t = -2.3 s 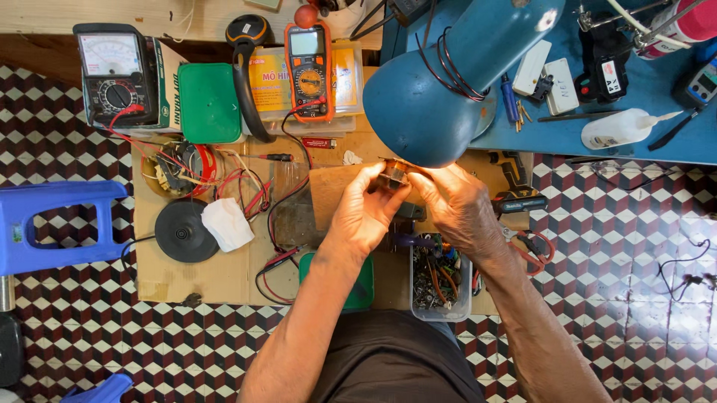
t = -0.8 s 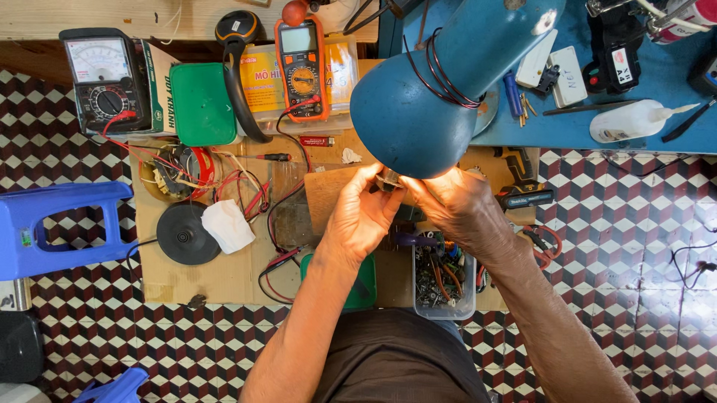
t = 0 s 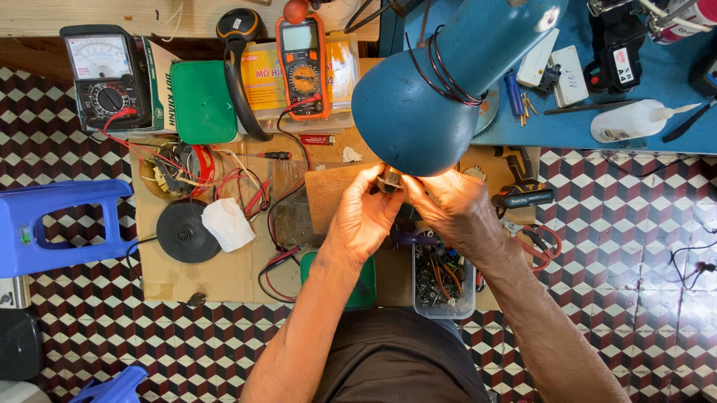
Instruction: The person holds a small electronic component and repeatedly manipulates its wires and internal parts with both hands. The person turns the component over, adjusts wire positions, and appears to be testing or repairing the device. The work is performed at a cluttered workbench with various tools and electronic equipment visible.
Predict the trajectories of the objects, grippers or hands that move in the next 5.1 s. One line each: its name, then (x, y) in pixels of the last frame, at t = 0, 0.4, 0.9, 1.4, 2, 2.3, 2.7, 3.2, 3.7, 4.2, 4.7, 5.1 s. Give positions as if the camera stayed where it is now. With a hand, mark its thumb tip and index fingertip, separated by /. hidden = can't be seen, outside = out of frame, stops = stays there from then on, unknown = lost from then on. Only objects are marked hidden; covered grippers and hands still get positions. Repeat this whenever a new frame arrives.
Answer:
small copper-wound coil component: (389, 180) (390, 180) (387, 177) (391, 194) (389, 200) (391, 202) (389, 208) (394, 207) (398, 204) stops
left hand: (375, 165)/(383, 165) (377, 167)/(385, 166) (391, 180)/(383, 172) (397, 199)/(381, 179) (398, 208)/(383, 183) (397, 212)/(382, 189) (395, 217)/(377, 199) (392, 219)/(382, 200) (391, 215)/(393, 189) (392, 213)/(396, 187) (392, 211)/(395, 186) (394, 214)/(390, 186)
right hand: (408, 185)/(408, 169) (409, 185)/(407, 167) (455, 184)/(437, 170) (424, 202)/(415, 187) (411, 207)/(410, 189) (409, 212)/(408, 194) (406, 218)/(408, 205) (417, 204)/(411, 196) (414, 190)/(414, 200) (410, 185)/(405, 196) (410, 183)/(406, 193) (412, 189)/(414, 196)

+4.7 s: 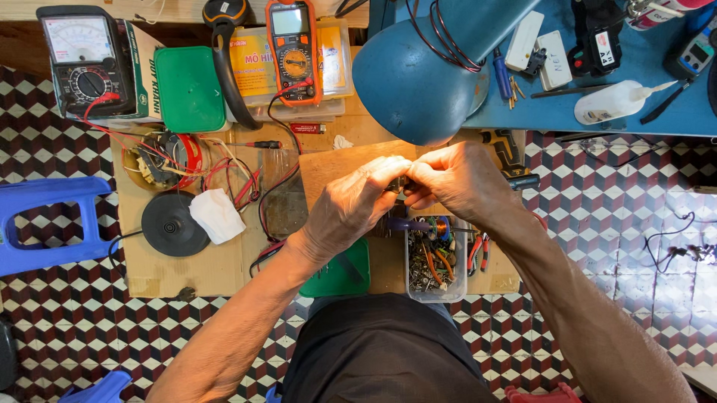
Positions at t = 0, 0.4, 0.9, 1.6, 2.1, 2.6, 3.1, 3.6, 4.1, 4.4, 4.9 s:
small copper-wound coil component: (398, 185) (396, 184) (396, 185) (392, 195) (395, 191) (397, 181) (399, 180) (401, 182) (399, 176) (397, 165) (398, 165)
left hand: (392, 193)/(397, 166) (394, 196)/(392, 166) (400, 199)/(388, 166) (395, 209)/(388, 175) (395, 205)/(394, 175) (398, 192)/(393, 158) (398, 194)/(397, 161) (399, 196)/(394, 161) (404, 187)/(395, 156) (380, 158)/(385, 152) (374, 150)/(393, 154)
right hand: (410, 166)/(405, 176) (411, 171)/(412, 179) (427, 156)/(404, 165) (423, 170)/(414, 178) (406, 164)/(397, 164) (408, 152)/(403, 148) (411, 152)/(405, 150) (411, 154)/(404, 156) (418, 160)/(408, 166) (420, 171)/(410, 175) (420, 178)/(414, 176)

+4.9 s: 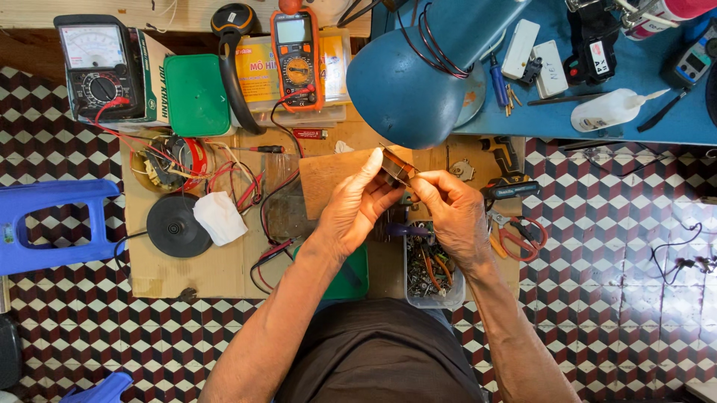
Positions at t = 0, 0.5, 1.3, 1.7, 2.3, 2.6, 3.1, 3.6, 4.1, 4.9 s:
small copper-wound coil component: (395, 169) (397, 170) (399, 172) (399, 171) (396, 170) (398, 176) (408, 183) (413, 200) (409, 200) (398, 199)
left hand: (372, 155)/(391, 158) (373, 158)/(398, 163) (378, 162)/(390, 165) (387, 165)/(376, 157) (393, 170)/(378, 155) (394, 164)/(387, 154) (400, 170)/(405, 157) (410, 186)/(414, 171) (405, 182)/(412, 172) (395, 177)/(398, 180)
right hand: (417, 182)/(411, 180) (420, 182)/(414, 179) (422, 180)/(417, 179) (420, 184)/(414, 184) (425, 176)/(425, 178) (417, 183)/(419, 178) (425, 170)/(426, 170) (430, 164)/(436, 156) (427, 150)/(431, 143) (425, 147)/(430, 140)

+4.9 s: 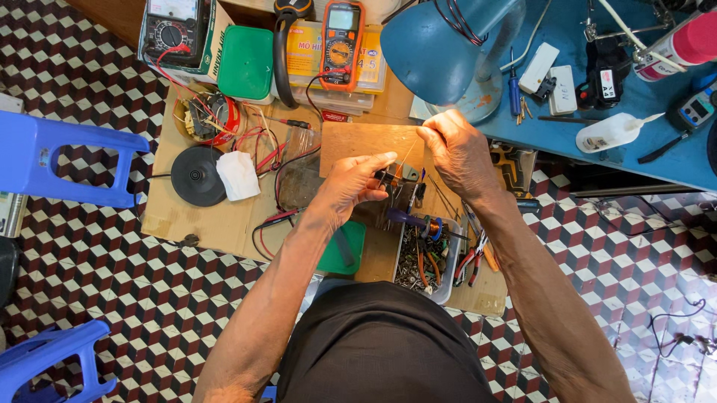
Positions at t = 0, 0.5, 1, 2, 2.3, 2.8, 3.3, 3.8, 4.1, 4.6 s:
small copper-wound coil component: (389, 179) (395, 179) (395, 176) (403, 175) stops
left hand: (389, 155)/(393, 164) (394, 163)/(400, 156) (394, 161)/(400, 152) (401, 169)/(406, 149) (404, 169)/(410, 152) (405, 166)/(409, 157) (407, 173)/(410, 157) (406, 183)/(410, 155) (401, 186)/(408, 157) (406, 179)/(409, 155)
right hand: (421, 132)/(427, 129) (410, 140)/(414, 137) (412, 139)/(414, 136) (420, 142)/(417, 156) stops

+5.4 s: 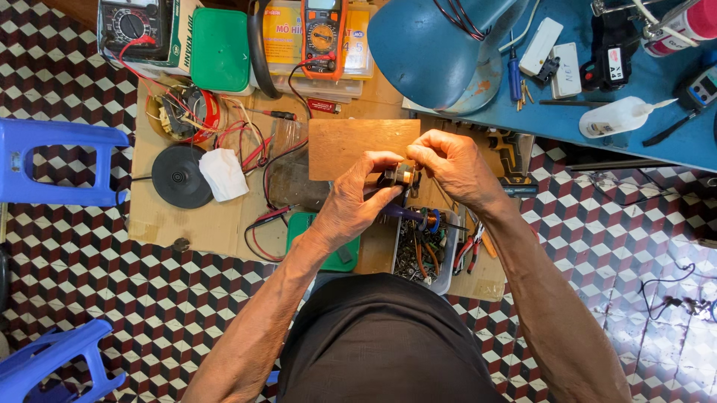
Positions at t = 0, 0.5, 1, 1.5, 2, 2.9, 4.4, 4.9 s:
small copper-wound coil component: (401, 176) (400, 184) (401, 186) (402, 189) (404, 190) (383, 160) (396, 186) (399, 186)
left hand: (398, 190)/(398, 161) (397, 201)/(399, 178) (395, 204)/(396, 185) (393, 207)/(394, 190) (393, 209)/(397, 196) (376, 155)/(366, 149) (394, 186)/(393, 160) (392, 184)/(396, 160)
right hand: (413, 149)/(411, 157) (413, 159)/(412, 167) (406, 158)/(409, 165) (407, 159)/(409, 169) (408, 158)/(413, 172) (415, 179)/(406, 183) (421, 179)/(429, 172) (412, 159)/(418, 155)

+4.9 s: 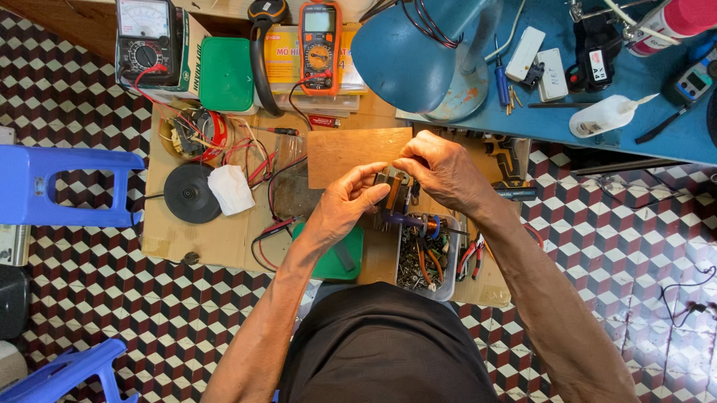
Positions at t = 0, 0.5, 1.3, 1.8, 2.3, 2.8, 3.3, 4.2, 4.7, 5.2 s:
small copper-wound coil component: (390, 191) (367, 188) (365, 179) (363, 180) (361, 181) (357, 186) (357, 191) (354, 154) stops
left hand: (383, 191)/(386, 167) (359, 187)/(369, 166) (354, 192)/(365, 162) (354, 191)/(364, 161) (351, 195)/(361, 163) (348, 204)/(356, 178) (350, 203)/(353, 179) (346, 156)/(342, 146) (346, 157)/(351, 152) (348, 157)/(349, 152)
right hand: (399, 165)/(406, 161) (384, 159)/(392, 159) (383, 158)/(388, 161) (384, 156)/(390, 159) (380, 159)/(384, 164) (384, 163)/(385, 168) (383, 171)/(383, 177) (390, 182)/(392, 186) (388, 169)/(392, 173) (375, 172)/(382, 179)

